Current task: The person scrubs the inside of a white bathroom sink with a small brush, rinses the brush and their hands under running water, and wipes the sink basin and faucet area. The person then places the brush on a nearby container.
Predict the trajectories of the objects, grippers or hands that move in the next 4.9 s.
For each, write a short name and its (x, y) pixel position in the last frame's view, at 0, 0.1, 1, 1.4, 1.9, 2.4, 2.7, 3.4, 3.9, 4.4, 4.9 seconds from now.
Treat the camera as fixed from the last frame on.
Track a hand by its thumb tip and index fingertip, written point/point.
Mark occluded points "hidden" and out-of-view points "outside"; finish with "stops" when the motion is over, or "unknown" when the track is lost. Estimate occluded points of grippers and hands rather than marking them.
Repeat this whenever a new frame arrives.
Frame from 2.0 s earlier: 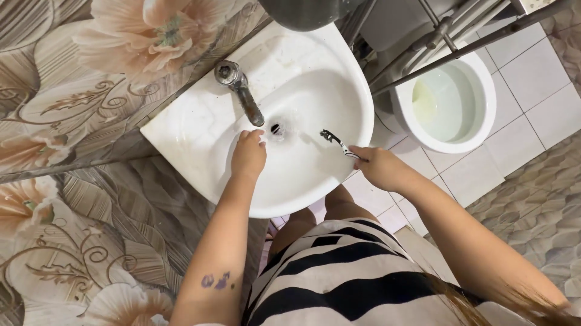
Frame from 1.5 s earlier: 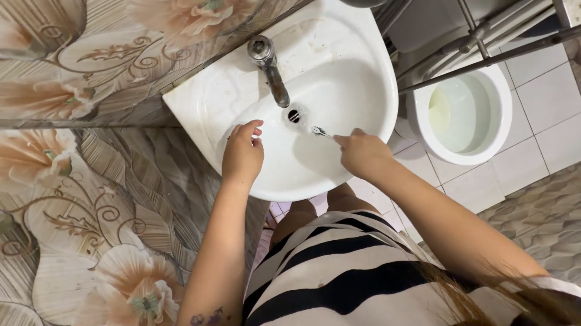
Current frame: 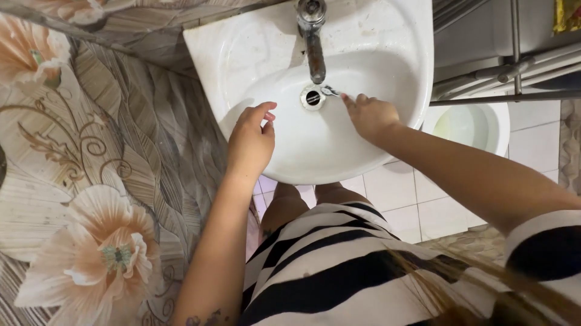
black and white toothbrush: (338, 94) (334, 90) (328, 85) (334, 100) (310, 99) (322, 113) (358, 131) (324, 98) (321, 103) hidden hidden
chrome faucet knob: (310, 8) (310, 8) (310, 8) (310, 8) (310, 8) (310, 8) (313, 16) (328, 7) stops
left hand: (269, 124)/(274, 105) (271, 125)/(274, 106) (271, 128)/(274, 109) (271, 129)/(271, 111) (268, 128)/(268, 112) (294, 45)/(292, 12) (331, 37)/(323, 6) (295, 38)/(281, 34) (297, 77)/(290, 77) (326, 72)/(323, 69) (319, 82)/(333, 105)
right hand: (362, 117)/(347, 94) (359, 114)/(344, 90) (355, 110)/(339, 85) (336, 110)/(331, 113) (309, 123)/(316, 127) (327, 127)/(340, 123) (351, 120)/(350, 138) (306, 79)/(314, 99) (301, 82)/(301, 90) (336, 102)/(339, 90) (331, 97)/(339, 107)

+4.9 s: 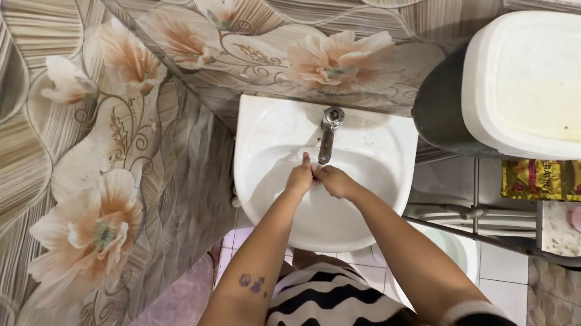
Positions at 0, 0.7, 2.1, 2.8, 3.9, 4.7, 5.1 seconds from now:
black and white toothbrush: hidden (311, 193) hidden (349, 222) (329, 183) (288, 160) (284, 163)
left hand: (308, 153)/(315, 173) (301, 155)/(310, 155) (308, 157)/(316, 159) (297, 168)/(319, 159) (312, 155)/(313, 160) (295, 152)/(307, 146) (306, 156)/(319, 152)
right hand: (315, 167)/(320, 176) (296, 147)/(299, 155) (310, 166)/(311, 156) (361, 208)/(346, 216) (331, 176)/(319, 185) (282, 160)/(285, 163) (289, 164)/(293, 162)

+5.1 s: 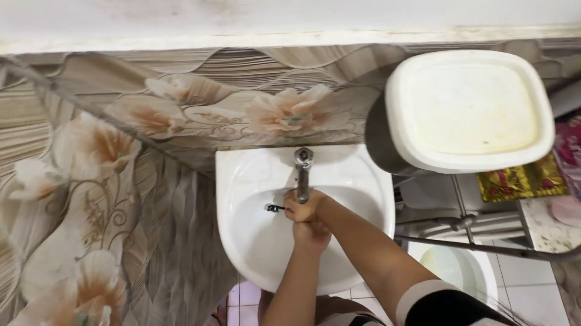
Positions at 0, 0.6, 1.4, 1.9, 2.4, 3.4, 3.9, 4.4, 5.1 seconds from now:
black and white toothbrush: (286, 209) (300, 203) (413, 201) (459, 101) (427, 104) stops
left hand: (302, 204)/(314, 198) (314, 212)/(324, 213) (319, 210)/(314, 216) (294, 205)/(300, 200) (292, 228)/(287, 223) (291, 176)/(304, 179) (277, 207)/(286, 206) (292, 198)/(303, 197) (315, 172)/(322, 168)
right hand: (286, 214)/(291, 211) (308, 215)/(313, 214) (485, 274)/(443, 241) (482, 206)/(499, 191) (314, 196)/(301, 194) (334, 171)/(321, 165) (300, 197)/(285, 200) (315, 230)/(311, 228) (318, 260)/(316, 250)

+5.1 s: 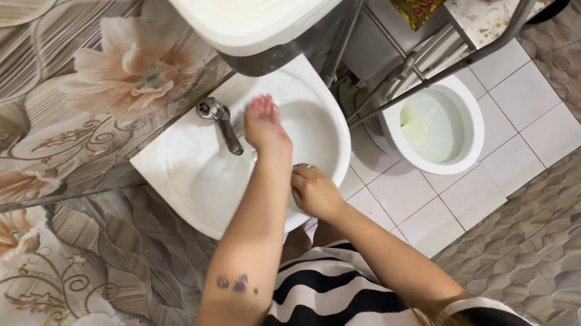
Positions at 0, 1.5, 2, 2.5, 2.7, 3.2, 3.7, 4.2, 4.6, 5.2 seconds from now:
left hand: (251, 107)/(258, 99) (246, 77)/(251, 74) (245, 135)/(252, 133) (275, 68)/(271, 67) (328, 61)/(323, 55) (254, 157)/(261, 150) (195, 158)/(194, 151) (161, 170)/(141, 162) (187, 167)/(158, 155) (245, 173)/(242, 159)
right hand: (295, 186)/(288, 178) (380, 239)/(370, 244) (397, 224)/(387, 233) (404, 184)/(401, 194) (385, 103)/(375, 108) (253, 143)/(242, 151) (262, 128)/(236, 128) (251, 130)/(231, 122) (195, 129)/(177, 149) (283, 135)/(265, 134)

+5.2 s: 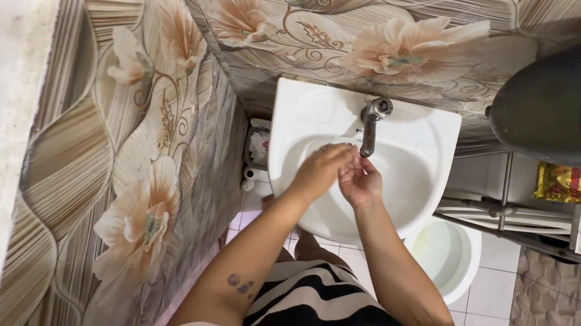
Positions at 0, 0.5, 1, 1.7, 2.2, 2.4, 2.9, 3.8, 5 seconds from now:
left hand: (339, 161)/(352, 152) (318, 130)/(328, 113) (345, 156)/(347, 148) (338, 149)/(350, 155) (345, 146)/(354, 156) (345, 157)/(357, 161) (386, 72)/(394, 73) (341, 145)/(349, 148) (323, 144)/(336, 145)
right hand: (365, 160)/(356, 147) (380, 143)/(360, 120) (369, 150)/(360, 142) (357, 149)/(345, 152) (367, 154)/(360, 154) (367, 163)/(359, 161) (423, 93)/(391, 87) (366, 151)/(356, 147) (355, 152)/(343, 148)

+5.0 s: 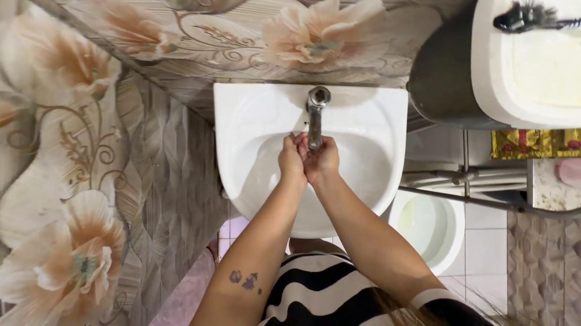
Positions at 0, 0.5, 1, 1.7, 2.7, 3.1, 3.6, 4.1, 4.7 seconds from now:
left hand: (289, 137)/(302, 135) (292, 141)/(305, 140) (306, 49)/(318, 54) (295, 121)/(307, 121) (285, 132)/(296, 130) (294, 126)/(301, 125) (308, 136)/(316, 134) (281, 129)/(286, 129) (312, 137)/(320, 141)
right hand: (323, 138)/(310, 137) (317, 143)/(309, 143) (357, 64)/(326, 69) (322, 125)/(311, 124) (316, 150)/(311, 134) (311, 117)/(307, 121) (371, 147)/(363, 121) (309, 136)/(303, 139) (292, 128)/(286, 136)

